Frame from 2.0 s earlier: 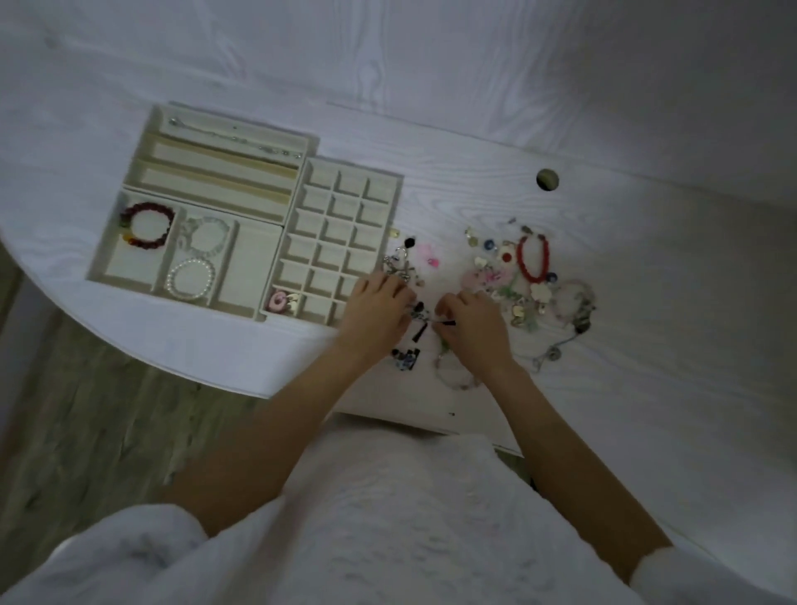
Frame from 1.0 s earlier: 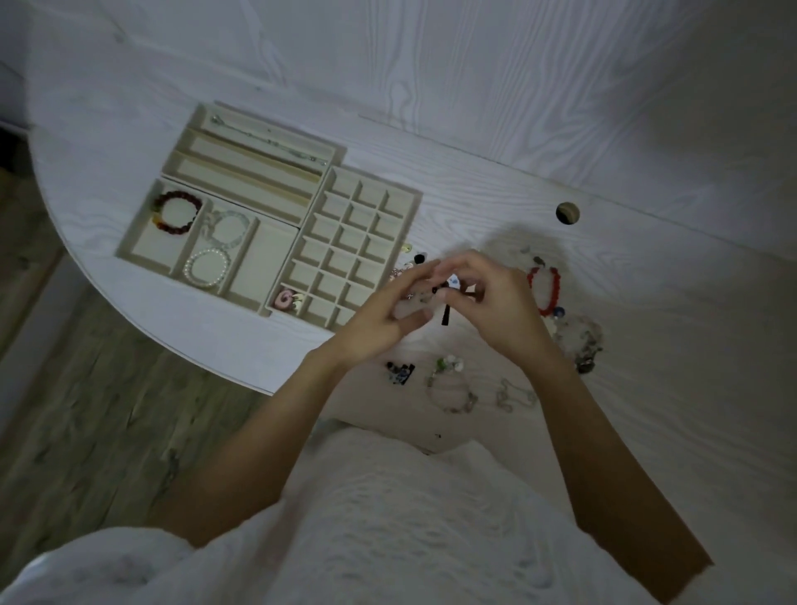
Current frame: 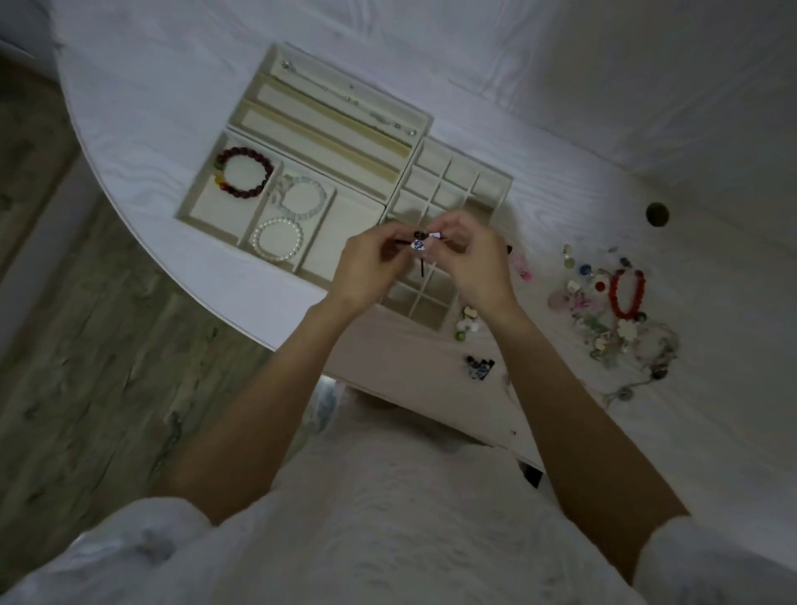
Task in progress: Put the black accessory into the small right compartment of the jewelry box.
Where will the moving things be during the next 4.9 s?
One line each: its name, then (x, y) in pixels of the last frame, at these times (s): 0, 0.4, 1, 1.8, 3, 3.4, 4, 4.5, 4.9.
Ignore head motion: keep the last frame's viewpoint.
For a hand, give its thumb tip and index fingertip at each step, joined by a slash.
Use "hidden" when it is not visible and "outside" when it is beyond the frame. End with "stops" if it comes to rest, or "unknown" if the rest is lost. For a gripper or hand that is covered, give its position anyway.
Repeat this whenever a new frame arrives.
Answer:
left hand: (411, 250)/(417, 237) (406, 244)/(417, 229) (417, 245)/(415, 227) (396, 256)/(411, 242) (409, 254)/(407, 231) (406, 252)/(404, 231) (406, 252)/(405, 235) (444, 304)/(439, 273) (453, 316)/(451, 279)
right hand: (423, 242)/(428, 230) (438, 231)/(434, 219) (444, 234)/(441, 223) (443, 243)/(448, 238) (437, 248)/(439, 248) (449, 242)/(452, 242) (433, 257)/(431, 260) (544, 326)/(539, 313) (547, 334)/(546, 324)

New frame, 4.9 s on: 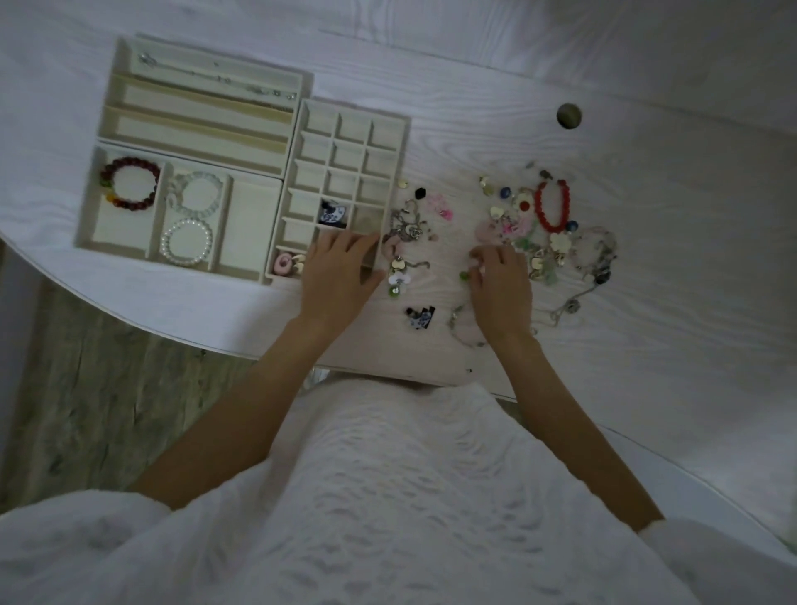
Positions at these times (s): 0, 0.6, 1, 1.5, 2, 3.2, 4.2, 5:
black patterned tassel earring: (420, 317) (441, 267) (356, 202) (332, 190) (334, 212) (334, 215) stops
left hand: (379, 274)/(368, 237) (377, 278)/(368, 242) (313, 255)/(299, 234) (308, 244)/(296, 226) (307, 247)/(295, 227) (305, 239)/(302, 224) (304, 239)/(303, 222) (308, 246)/(318, 214)
right hand: (478, 268)/(476, 258) (428, 264)/(434, 259) (359, 197)/(360, 191) (332, 185)/(332, 179) (354, 196)/(348, 190) (336, 208)/(351, 206) (332, 208)/(334, 199) (348, 214)/(344, 208)

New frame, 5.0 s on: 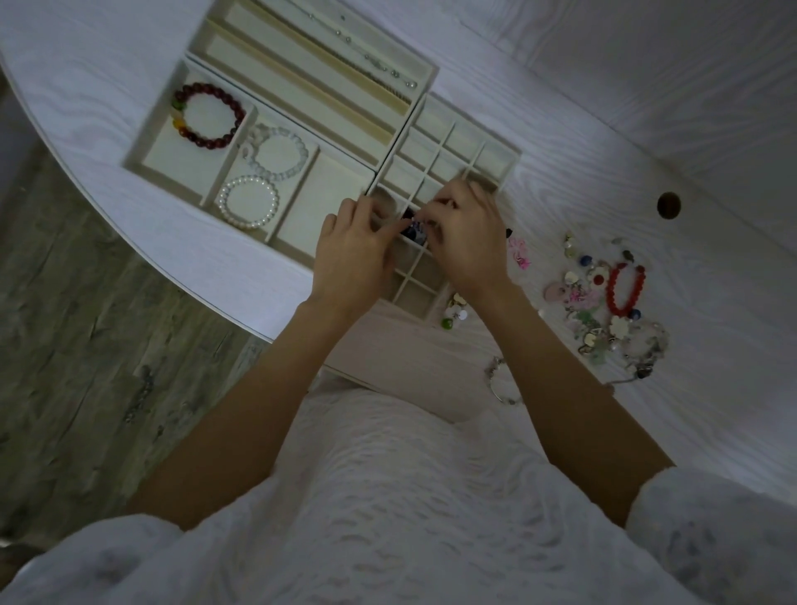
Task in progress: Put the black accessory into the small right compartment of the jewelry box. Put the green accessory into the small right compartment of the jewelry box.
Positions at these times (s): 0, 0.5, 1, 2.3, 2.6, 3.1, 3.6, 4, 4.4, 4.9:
green and white bead earring: hidden (534, 313) (534, 313) (510, 314) (409, 242) (382, 197) stops
left hand: (378, 251)/(399, 220) (382, 234)/(396, 217) (382, 241)/(394, 222) (494, 318)/(496, 305) (396, 239)/(394, 222) (347, 198)/(362, 171) (349, 222)/(358, 199) (353, 218)/(359, 188) (356, 213)/(362, 183) (377, 212)/(375, 212)
right hand: (430, 230)/(428, 224) (428, 231)/(422, 227) (430, 233)/(424, 222) (520, 317)/(511, 312) (413, 248)/(413, 247) (414, 216)/(408, 206) (376, 203)/(381, 198) (387, 206)/(385, 201) (398, 207)/(381, 193) (399, 199)/(389, 188)

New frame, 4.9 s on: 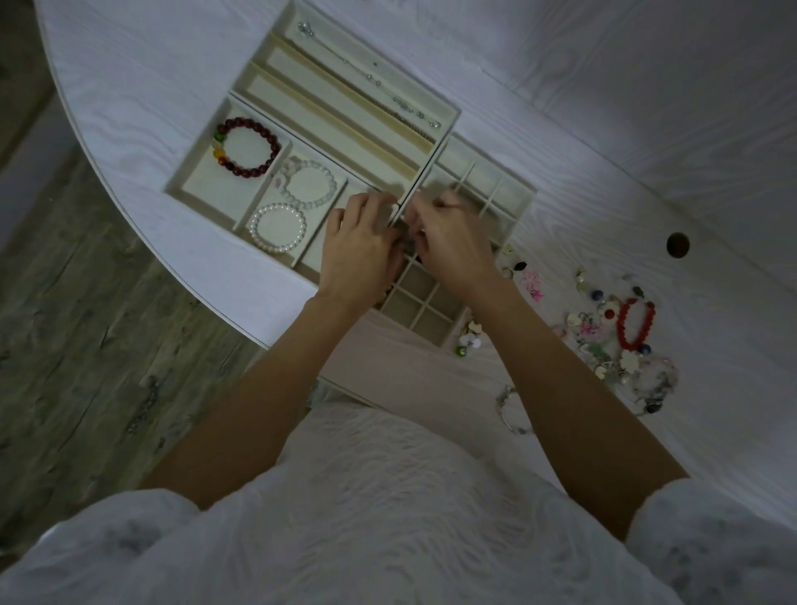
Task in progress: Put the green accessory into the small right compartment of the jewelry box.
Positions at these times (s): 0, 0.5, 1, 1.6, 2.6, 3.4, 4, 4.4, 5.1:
green and white bead earring: (466, 344) (466, 344) (466, 344) (466, 344) (464, 351) (433, 273) (407, 238) (403, 237) (398, 234)
left hand: (399, 242)/(396, 242) (398, 243)/(396, 246) (394, 246)/(394, 246) (394, 247)/(394, 245) (447, 332)/(449, 315) (436, 276)/(436, 267) (379, 243)/(381, 223) (396, 236)/(391, 240) (404, 233)/(388, 211)
right hand: (420, 231)/(410, 220) (417, 231)/(421, 230) (409, 227)/(415, 224) (416, 231)/(415, 234) (463, 360)/(462, 348) (450, 261)/(451, 263) (439, 219)/(433, 209) (409, 238)/(414, 230) (404, 227)/(417, 225)

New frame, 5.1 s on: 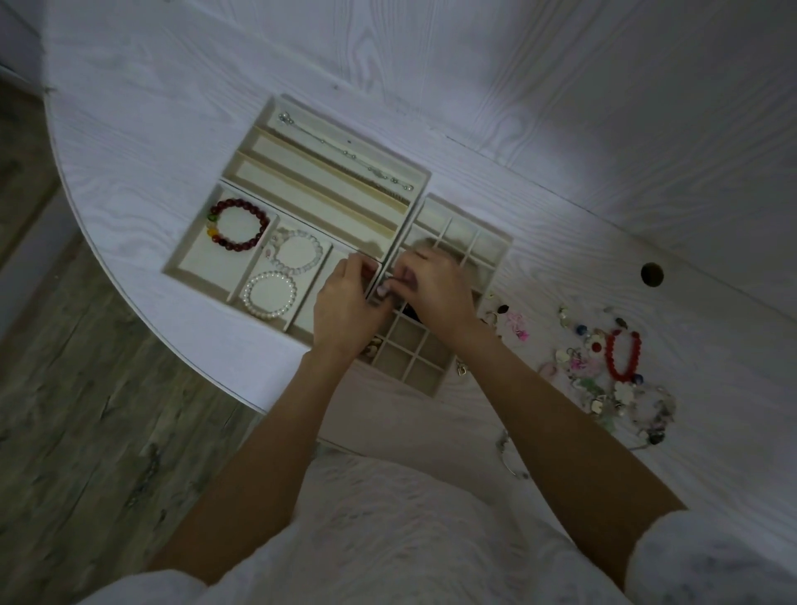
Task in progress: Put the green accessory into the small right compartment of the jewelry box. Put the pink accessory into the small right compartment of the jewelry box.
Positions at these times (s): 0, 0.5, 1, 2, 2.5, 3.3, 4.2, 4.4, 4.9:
pink earring: (517, 326) (517, 326) (516, 326) (514, 326) (559, 336) (437, 285) (434, 288) (432, 288) (437, 283)
left hand: (388, 288)/(371, 269) (387, 285)/(374, 270) (385, 304)/(382, 280) (462, 348)/(463, 322) (462, 348)/(463, 321) (413, 290)/(417, 280) (409, 297)/(420, 284) (411, 293)/(415, 286) (415, 291)/(419, 282)
right hand: (388, 282)/(400, 279) (401, 283)/(398, 281) (506, 309)/(503, 301) (515, 325)/(516, 321) (561, 337)/(550, 331) (468, 287)/(462, 284) (456, 299)/(455, 298) (454, 304)/(451, 299) (468, 302)/(462, 294)

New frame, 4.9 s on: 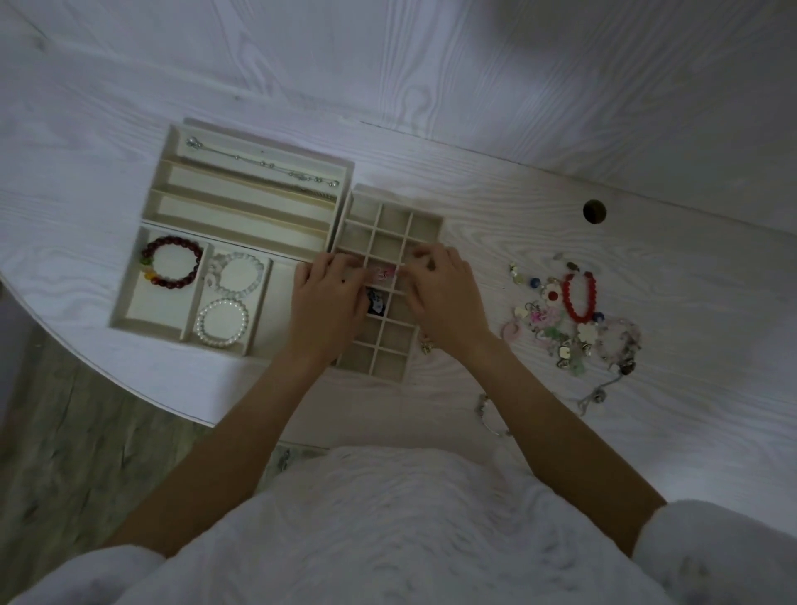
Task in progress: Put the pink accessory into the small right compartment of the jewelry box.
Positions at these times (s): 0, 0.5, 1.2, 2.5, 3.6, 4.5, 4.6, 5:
pink earring: (538, 317) (538, 317) (514, 302) (382, 272) stops
left hand: (360, 286)/(364, 275) (421, 327)/(413, 299) (429, 318)/(414, 296) (361, 278)/(365, 271) (353, 290)/(361, 273) (344, 275)/(351, 265) (350, 273)/(356, 264) (358, 291)/(376, 274)
right hand: (414, 284)/(408, 277) (552, 318)/(560, 307) (522, 291)/(520, 286) (395, 302)/(395, 292) (392, 268)/(396, 264) (401, 269)/(397, 268) (402, 270)/(399, 273) (407, 306)/(403, 296)

